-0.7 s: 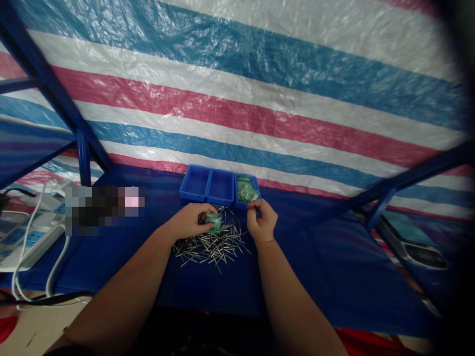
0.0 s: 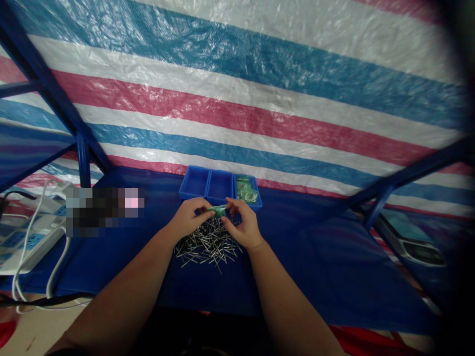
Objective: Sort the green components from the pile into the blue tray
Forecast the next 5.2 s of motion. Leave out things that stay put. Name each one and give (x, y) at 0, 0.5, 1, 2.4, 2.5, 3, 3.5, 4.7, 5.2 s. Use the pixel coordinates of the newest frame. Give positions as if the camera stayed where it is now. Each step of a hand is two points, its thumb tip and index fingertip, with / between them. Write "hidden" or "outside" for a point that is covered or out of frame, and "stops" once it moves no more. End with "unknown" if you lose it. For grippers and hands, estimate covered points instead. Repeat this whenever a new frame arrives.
right hand: (223, 218)/(225, 199) (225, 214)/(223, 212) (222, 216)/(221, 215) (227, 213)/(225, 212) (228, 212)/(226, 212) (225, 216)/(225, 217) stops

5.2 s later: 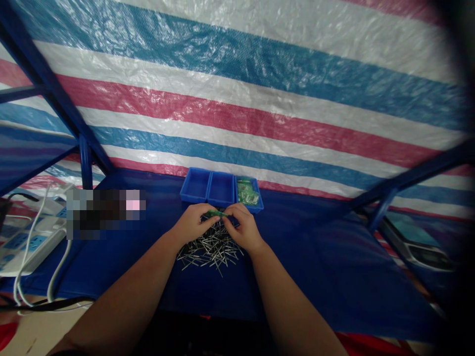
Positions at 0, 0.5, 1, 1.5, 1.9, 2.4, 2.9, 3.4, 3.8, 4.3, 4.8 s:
small green plastic bag: (217, 214) (218, 213) (217, 217) (219, 216) (236, 201) (247, 194) (246, 192) (246, 190) (247, 191) (242, 185) (239, 184)
left hand: (219, 218)/(219, 217) (218, 217)/(220, 216) (219, 218)/(222, 218) (219, 217)/(223, 215) (215, 212)/(218, 202) (213, 212)/(217, 209) (213, 213)/(217, 211) (212, 216)/(216, 215) stops
right hand: (225, 218)/(224, 218) (224, 218)/(224, 219) (224, 220)/(223, 219) (223, 219)/(222, 219) (244, 205)/(244, 203) (258, 196)/(256, 191) (260, 196)/(257, 189) (252, 183)/(253, 181) (252, 188)/(255, 184) (239, 189)/(243, 178) (235, 189)/(243, 175)

